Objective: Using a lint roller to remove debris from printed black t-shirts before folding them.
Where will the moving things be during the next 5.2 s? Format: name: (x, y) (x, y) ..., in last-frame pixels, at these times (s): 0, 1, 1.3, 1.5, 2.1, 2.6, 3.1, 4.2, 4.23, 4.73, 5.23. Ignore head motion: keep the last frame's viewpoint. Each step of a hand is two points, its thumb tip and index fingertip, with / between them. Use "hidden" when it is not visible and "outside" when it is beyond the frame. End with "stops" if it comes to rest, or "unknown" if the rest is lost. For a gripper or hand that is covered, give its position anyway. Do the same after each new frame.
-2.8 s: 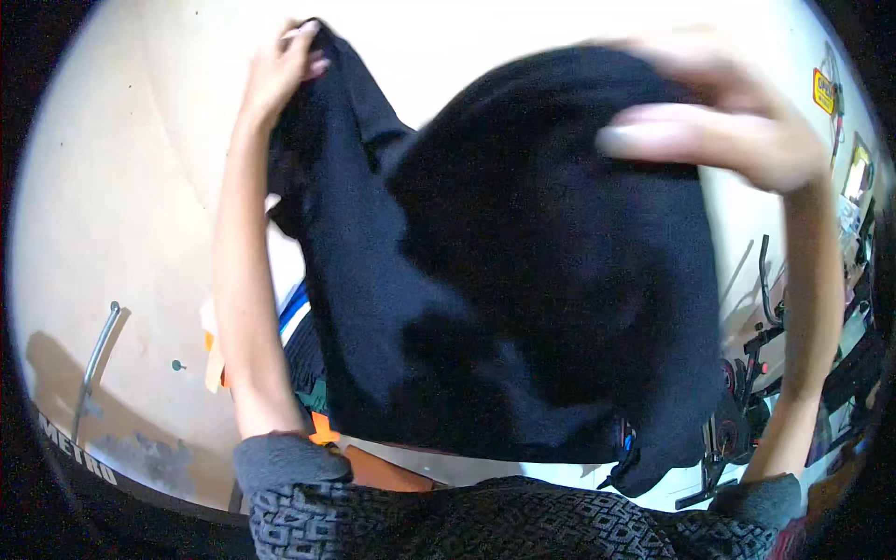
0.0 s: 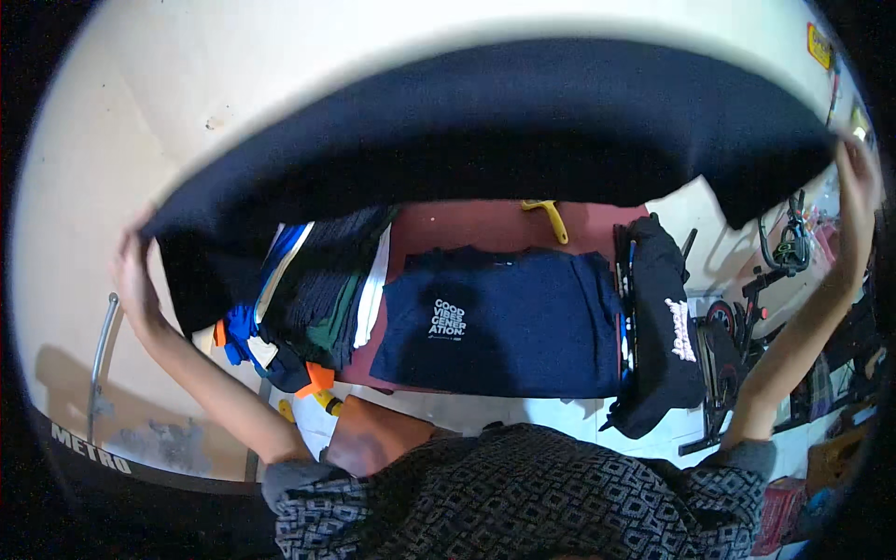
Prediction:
plain black t-shirt: (483, 126) (511, 268) (508, 256) (508, 255) (522, 271) (508, 268) (502, 177) (510, 234) (501, 226) (519, 300) (513, 313)
left hand: (133, 234)/(145, 220) (360, 245)/(365, 241) (399, 265)/(392, 257) (397, 320)/(391, 318) (396, 343)/(391, 338) (393, 353)/(393, 344) (353, 169)/(350, 159) (261, 209)/(259, 198) (243, 201)/(243, 192) (379, 352)/(377, 351) (369, 365)/(365, 365)
right hand: (833, 180)/(829, 166) (658, 245)/(658, 245) (643, 272)/(648, 272) (634, 331)/(642, 325) (635, 325)/(643, 333) (628, 360)/(643, 352) (666, 154)/(662, 156) (738, 179)/(746, 176) (742, 168)/(748, 165) (622, 357)/(629, 361) (627, 376)/(635, 377)

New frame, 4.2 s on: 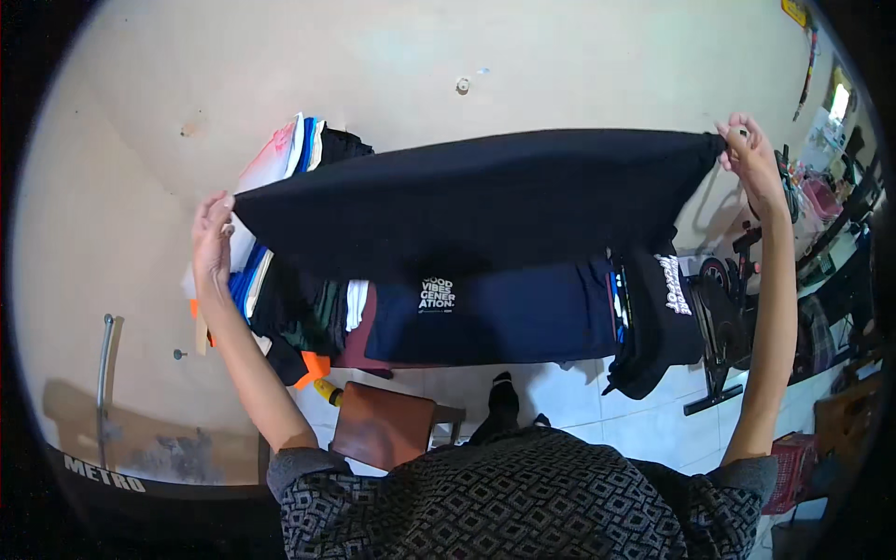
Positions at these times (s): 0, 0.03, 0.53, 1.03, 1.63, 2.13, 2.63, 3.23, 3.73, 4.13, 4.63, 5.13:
plain black t-shirt: (483, 203) (473, 195) (501, 272) (497, 286) (494, 283) (481, 248) (451, 154) (489, 255) (494, 262) (506, 251) stops
black t-shirt with JACKPOT print: (658, 308) (658, 308) (658, 308) (658, 308) (658, 308) (658, 308) (658, 308) (658, 308) (658, 308) (664, 279) stops
navy GOOD VIBES t-shirt: (490, 315) (490, 315) (490, 315) (490, 315) (500, 370) (517, 333) (517, 333) (517, 333) (517, 333) hidden hidden hidden
left hand: (234, 206)/(232, 196) (216, 200)/(215, 192) (369, 339)/(366, 338) (360, 354)/(356, 354) (397, 343)/(395, 337) (389, 323)/(389, 320) (300, 155)/(298, 156) (364, 328)/(355, 326) (355, 339)/(345, 341) (398, 308)/(386, 305) (598, 279)/(594, 277) (653, 217)/(641, 217)
right hand: (716, 133)/(724, 130) (719, 121)/(725, 118) (613, 322)/(621, 326) (620, 342)/(628, 342) (581, 350)/(583, 345) (589, 296)/(588, 290) (598, 93)/(594, 90) (622, 309)/(622, 300) (624, 305)/(625, 300) (634, 327)/(648, 319) (666, 321)/(662, 326) (690, 306)/(683, 315)

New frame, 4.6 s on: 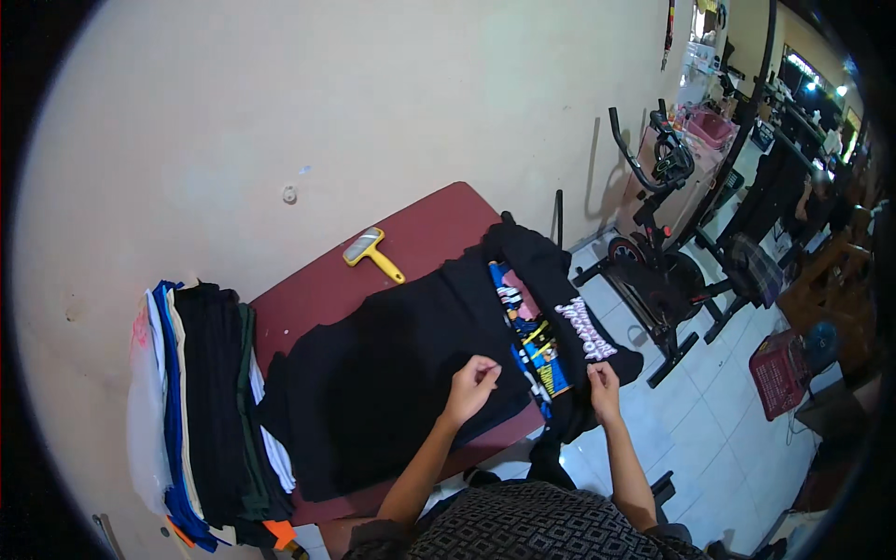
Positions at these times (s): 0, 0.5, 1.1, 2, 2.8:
black t-shirt with JACKPOT print: (563, 315) (565, 312) (602, 243) (196, 404) (421, 390)
left hand: (498, 369)/(494, 365) (540, 255)/(528, 259) (511, 86)/(510, 89) (49, 377)/(64, 371) (339, 501)/(337, 495)
right hand: (590, 367)/(588, 373) (610, 346)/(606, 357) (680, 332)/(679, 316) (352, 452)/(334, 421) (551, 426)/(550, 407)

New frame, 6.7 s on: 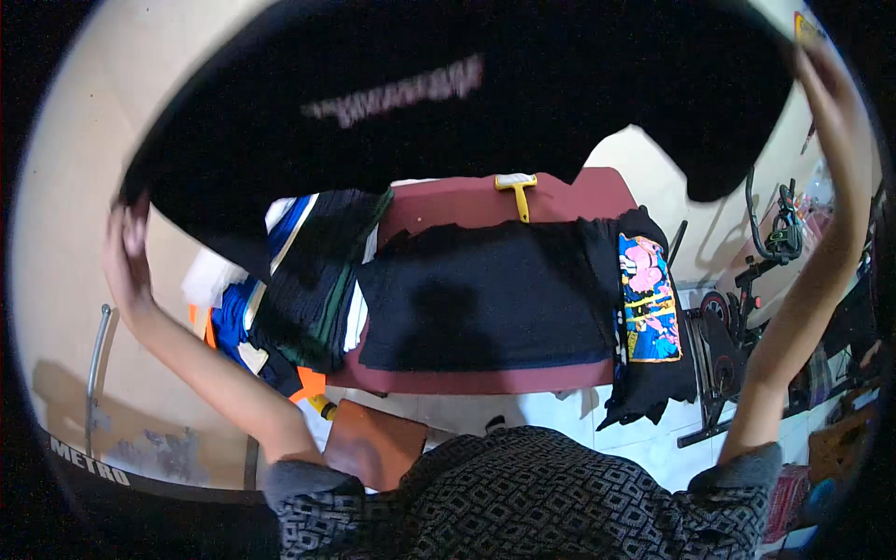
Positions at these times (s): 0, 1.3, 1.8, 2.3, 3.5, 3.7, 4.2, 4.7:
black t-shirt with JACKPOT print: (448, 91) (477, 363) (481, 355) (481, 362) (480, 540) (487, 537) (479, 371) (493, 320)
left hand: (118, 213)/(125, 197) (330, 308)/(331, 309) (395, 293)/(394, 284) (409, 297)/(408, 283) (201, 436)/(196, 418) (219, 451)/(223, 451) (280, 305)/(273, 296) (406, 254)/(392, 255)
right hand: (802, 103)/(799, 85) (625, 289)/(629, 295) (586, 280)/(584, 267) (555, 295)/(553, 275) (741, 478)/(746, 471) (759, 477)/(764, 471) (711, 290)/(710, 285) (581, 243)/(592, 248)

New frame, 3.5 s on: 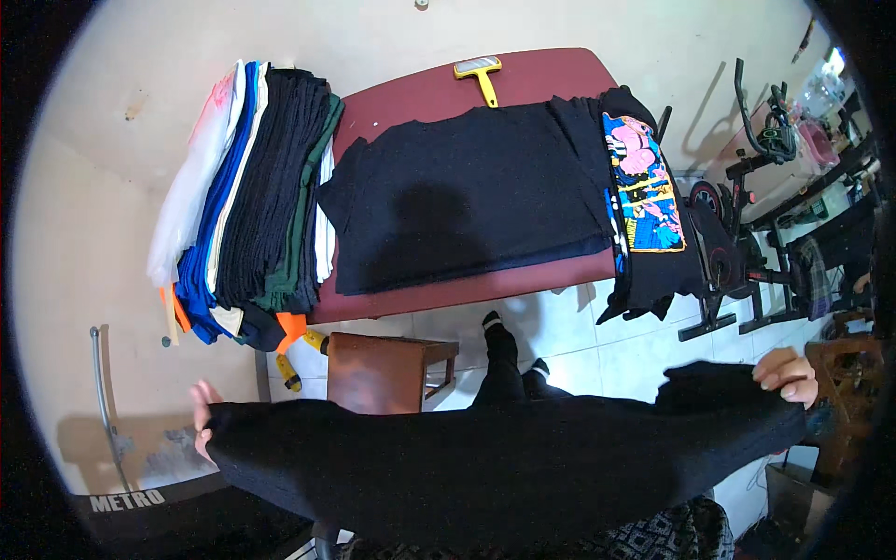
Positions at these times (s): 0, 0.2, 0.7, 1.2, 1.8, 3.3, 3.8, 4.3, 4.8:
black t-shirt with JACKPOT print: (497, 469) (504, 467) (466, 277) (476, 219) (492, 189) (476, 193) (491, 180) (489, 185) (476, 180)
left hand: (192, 427)/(182, 409) (207, 440)/(211, 438) (232, 254)/(222, 246) (370, 164)/(356, 168) (504, 164)/(505, 156) (570, 182)/(562, 166) (562, 229)/(552, 204) (569, 226)/(560, 199) (560, 221)/(557, 205)
right hand: (776, 403)/(782, 396) (792, 403)/(798, 398) (723, 175)/(720, 170) (562, 126)/(576, 131) (598, 194)/(607, 195) (612, 197)/(619, 191) (638, 136)/(644, 140) (671, 166)/(677, 166) (600, 229)/(605, 216)

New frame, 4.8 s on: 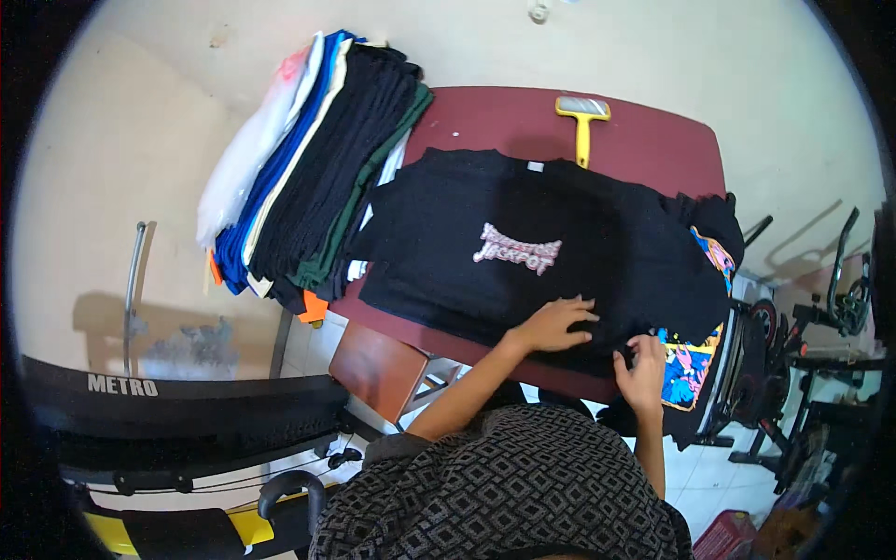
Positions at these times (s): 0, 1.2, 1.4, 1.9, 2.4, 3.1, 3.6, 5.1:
black t-shirt with JACKPOT print: (525, 252) (493, 248) (493, 248) (508, 252) (520, 260) stops
left hand: (586, 330)/(594, 310) (430, 303)/(434, 269) (401, 302)/(408, 287) (378, 288)/(374, 291) (379, 301)/(381, 300) (435, 252)/(430, 227) (438, 250)/(431, 224) (443, 249)/(435, 225)
right hand: (619, 357)/(631, 347) (477, 224)/(483, 196) (487, 220)/(494, 194) (439, 312)/(430, 288) (476, 311)/(482, 281) (566, 321)/(600, 302) (447, 275)/(463, 242) (474, 254)/(487, 234)

